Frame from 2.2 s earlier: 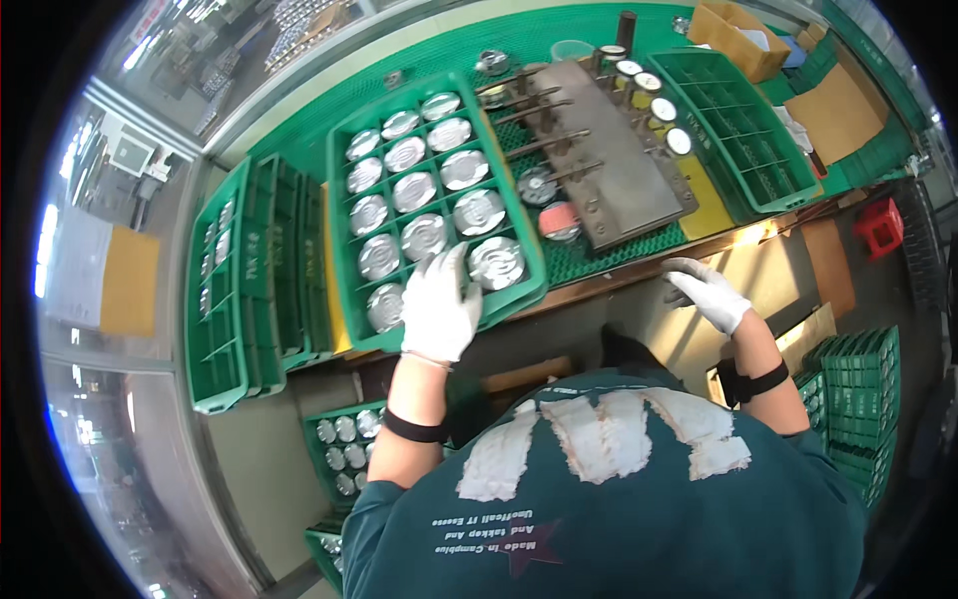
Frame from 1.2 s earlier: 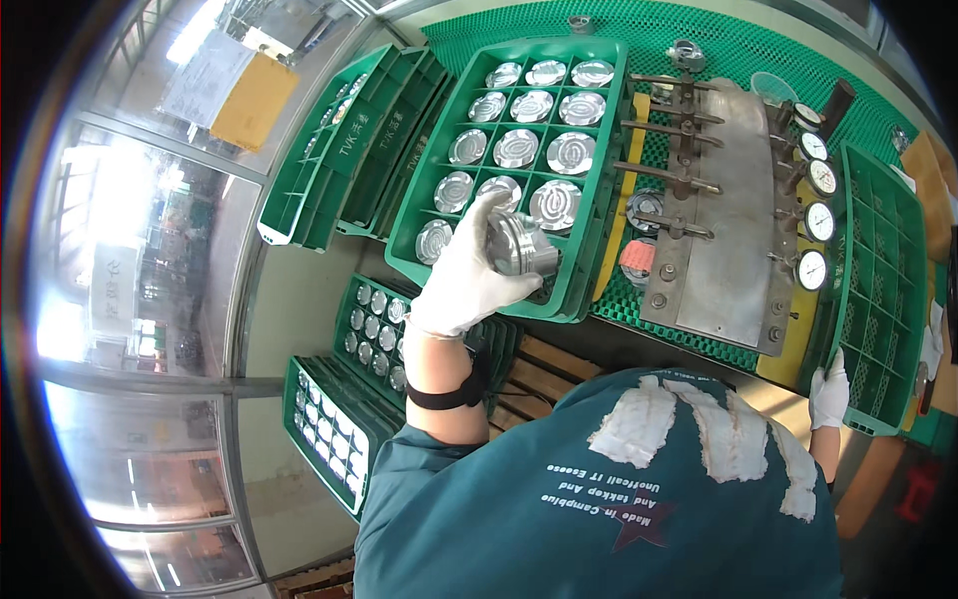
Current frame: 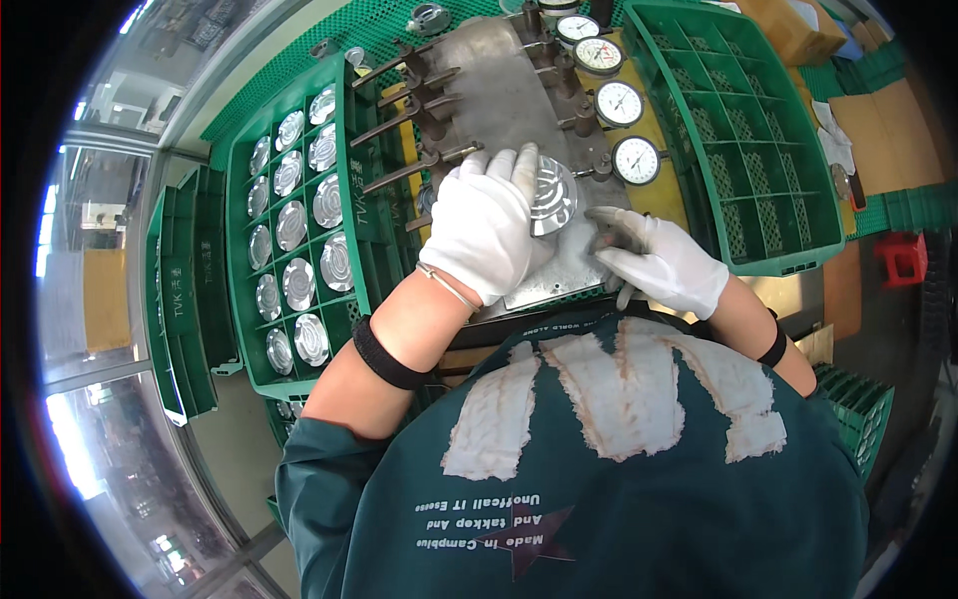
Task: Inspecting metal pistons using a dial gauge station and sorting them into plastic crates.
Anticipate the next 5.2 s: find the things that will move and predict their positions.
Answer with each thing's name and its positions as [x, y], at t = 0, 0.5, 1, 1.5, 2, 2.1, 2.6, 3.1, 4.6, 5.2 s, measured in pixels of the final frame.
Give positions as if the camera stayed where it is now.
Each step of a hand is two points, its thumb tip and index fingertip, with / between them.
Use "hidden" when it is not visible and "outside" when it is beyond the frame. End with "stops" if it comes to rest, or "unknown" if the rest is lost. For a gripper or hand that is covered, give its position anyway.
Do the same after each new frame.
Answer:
silver metal piston: [540, 196] [541, 182] [540, 177] [540, 176] [652, 249] [728, 204] [749, 211] [738, 222] hidden [747, 208]
silver metal piston: [338, 262] [338, 262] [338, 262] [338, 262] [338, 262] [338, 262] [338, 262] hidden [548, 232] [540, 184]
left hand: [537, 236]/[523, 147] [537, 217]/[531, 133] [538, 214]/[527, 129] [536, 213]/[523, 128] [540, 258]/[559, 170] [407, 218]/[391, 154] [349, 279]/[314, 213] [335, 271]/[308, 205] [521, 262]/[558, 181] [532, 218]/[525, 143]
right hand: [604, 258]/[593, 220] [577, 257]/[582, 195] [578, 254]/[580, 193] [574, 255]/[581, 192] [702, 219]/[637, 201] [774, 192]/[719, 155] [735, 212]/[766, 187] [733, 230]/[747, 236] [675, 201]/[662, 185] [580, 260]/[580, 205]

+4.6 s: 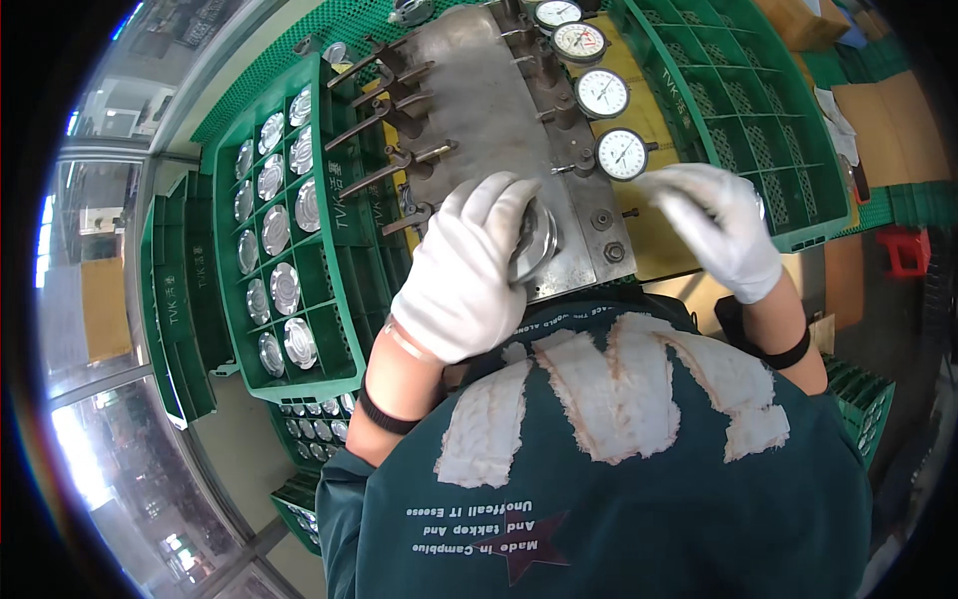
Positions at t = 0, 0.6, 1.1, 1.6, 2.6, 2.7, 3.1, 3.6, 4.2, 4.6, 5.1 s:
silver metal piston: [522, 240] [521, 184] [521, 176] [517, 175] [801, 187] [792, 191] [781, 198] stops
silver metal piston: [299, 343] [299, 343] [299, 343] [299, 343] [299, 343] [299, 343] [299, 332] [264, 345] [514, 216] [520, 198] [515, 175]
left hand: [500, 267]/[534, 183] [515, 217]/[503, 140] [514, 206]/[500, 130] [513, 205]/[498, 129] [299, 351]/[258, 298] [298, 345]/[259, 291] [297, 348]/[259, 292] [296, 362]/[247, 316] [501, 242]/[534, 166] [522, 232]/[508, 151] [528, 211]/[508, 130]
right hand: [663, 202]/[650, 184] [563, 263]/[565, 202] [559, 259]/[564, 191] [553, 261]/[558, 193] [780, 191]/[815, 167] [772, 196]/[805, 170] [797, 172]/[813, 174] [800, 148]/[796, 138] [624, 186]/[617, 158] [565, 267]/[565, 208] [561, 267]/[562, 190]

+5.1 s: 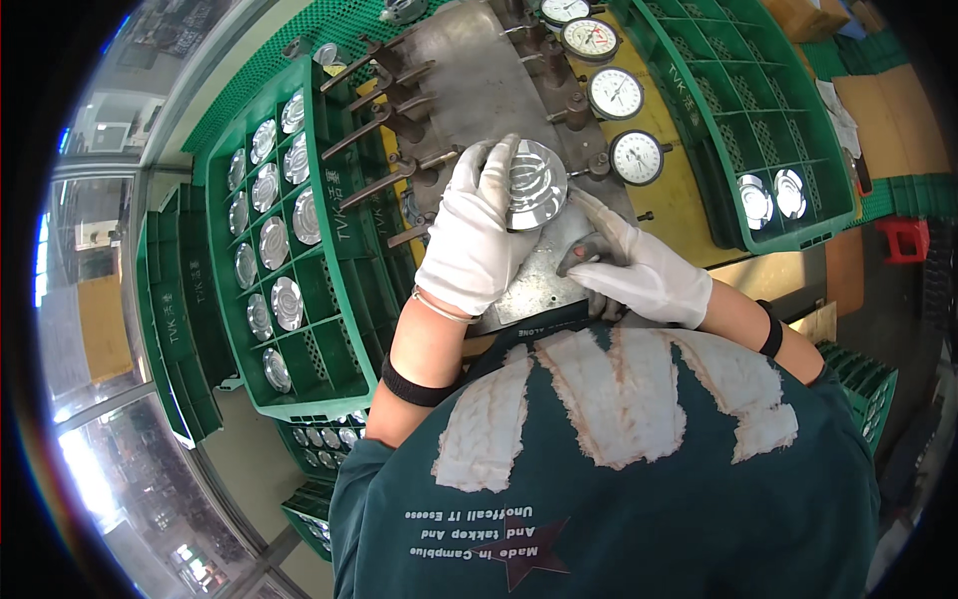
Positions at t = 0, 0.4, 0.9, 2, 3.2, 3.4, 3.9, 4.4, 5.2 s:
silver metal piston: [528, 184] [529, 184] [625, 270] [820, 182] [822, 193] stops
silver metal piston: [277, 370] [277, 370] [277, 370] [261, 366] [530, 194] [531, 189] [528, 185] [638, 291] [735, 141]
left hand: [538, 218]/[516, 134] [538, 215]/[514, 133] [512, 297]/[520, 226] [277, 384]/[241, 351] [523, 232]/[516, 151] [522, 218]/[513, 136] [523, 215]/[509, 135] [622, 334]/[654, 221] [286, 400]/[259, 344]
right hand: [577, 277]/[572, 194] [575, 275]/[572, 192] [638, 281]/[598, 235] [814, 176]/[831, 163] [572, 277]/[570, 203] [573, 273]/[574, 196] [570, 272]/[570, 193] [637, 309]/[605, 274] [735, 126]/[744, 133]

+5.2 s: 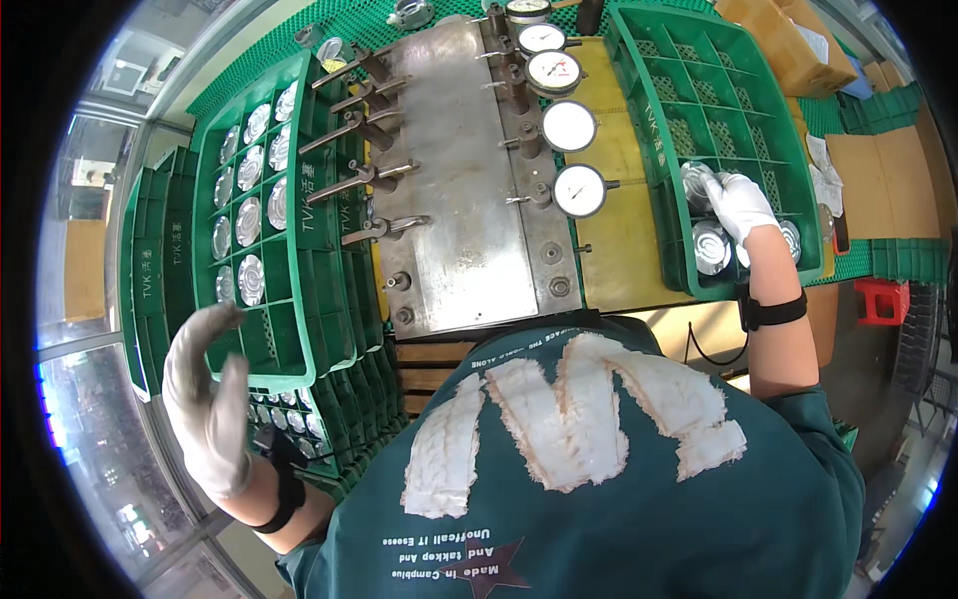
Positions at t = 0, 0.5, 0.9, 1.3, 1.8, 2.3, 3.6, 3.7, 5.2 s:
silver metal piston: [226, 286] [226, 286] [228, 282] [197, 290] [401, 277] [473, 237] [537, 306] [578, 284] hidden
silver metal piston: [251, 279] [251, 279] [251, 279] [251, 279] [251, 279] [251, 279] [251, 279] [251, 279] [414, 290]
left hand: [231, 363]/[216, 310] [226, 312]/[211, 274] [239, 302]/[215, 246] [214, 301]/[176, 255] [439, 319]/[381, 216] [482, 268]/[451, 179] [485, 345]/[493, 234] [436, 341]/[450, 251] [421, 339]/[399, 240]
right hand: [705, 171]/[717, 180] [734, 202]/[732, 186] [696, 212]/[695, 189] [699, 207]/[696, 179] [645, 205]/[629, 172] [533, 311]/[531, 260] [556, 293]/[523, 255] [594, 250]/[553, 235] [693, 171]/[689, 154]

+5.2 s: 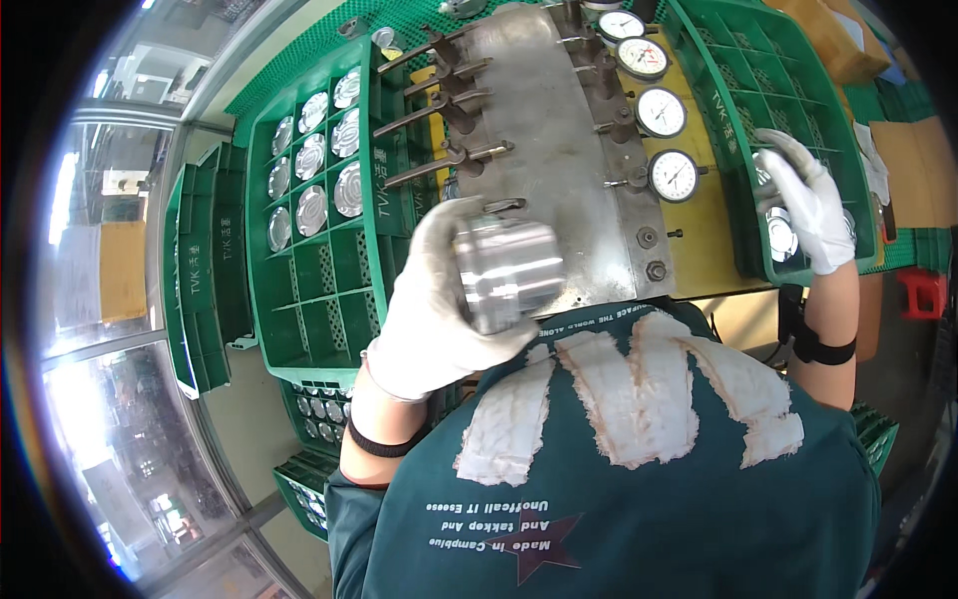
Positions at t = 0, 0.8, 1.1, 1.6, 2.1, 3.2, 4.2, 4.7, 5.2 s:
silver metal piston: [506, 273] [563, 190] [563, 186] [589, 241] [851, 153] hidden [833, 173] stops
silver metal piston: [350, 190] [350, 190] [350, 190] [350, 190] [350, 190] [542, 271] [562, 188] [565, 186] [672, 212]
left hand: [518, 322]/[494, 219] [557, 228]/[546, 141] [558, 222]/[547, 135] [588, 274]/[582, 171] [311, 196]/[297, 163] [521, 290]/[556, 223] [558, 217]/[559, 144] [557, 213]/[558, 139] [536, 307]/[563, 189]
right hand: [766, 157]/[757, 140] [599, 273]/[600, 207] [601, 269]/[596, 199] [612, 279]/[592, 215] [875, 153]/[862, 123] [779, 129]/[769, 112] [595, 269]/[599, 200] [592, 269]/[603, 194] [701, 182]/[642, 173]

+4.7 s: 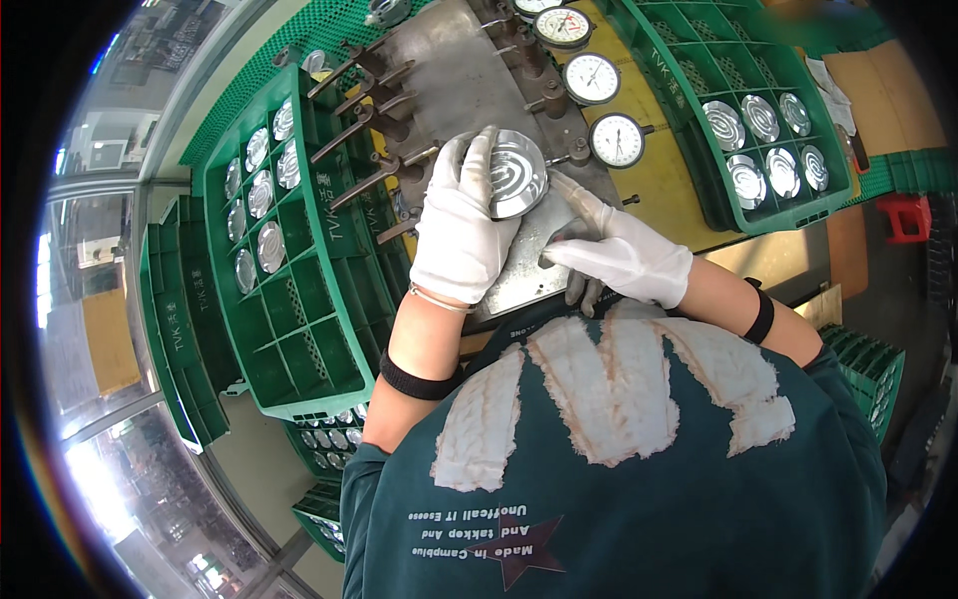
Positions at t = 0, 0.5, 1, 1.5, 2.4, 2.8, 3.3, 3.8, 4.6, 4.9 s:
silver metal piston: [510, 174] [617, 182] [703, 65] [691, 69] stops
silver metal piston: [271, 247] [271, 247] [273, 245] [258, 240] [517, 199] [510, 182] [542, 206] [585, 242] [734, 69] [732, 65]
left hand: [509, 204]/[492, 128] [491, 306]/[489, 179] [268, 253]/[252, 235] [274, 252]/[232, 225] [531, 237]/[494, 153] [508, 213]/[489, 133] unknown
right hand: [551, 254]/[552, 175] [645, 141]/[581, 145] [689, 58]/[707, 45] [722, 86]/[726, 70] [591, 221]/[570, 197] [560, 267]/[552, 188] [556, 267]/[551, 186] [603, 271]/[562, 215] [733, 47]/[749, 48] [797, 96]/[791, 84]

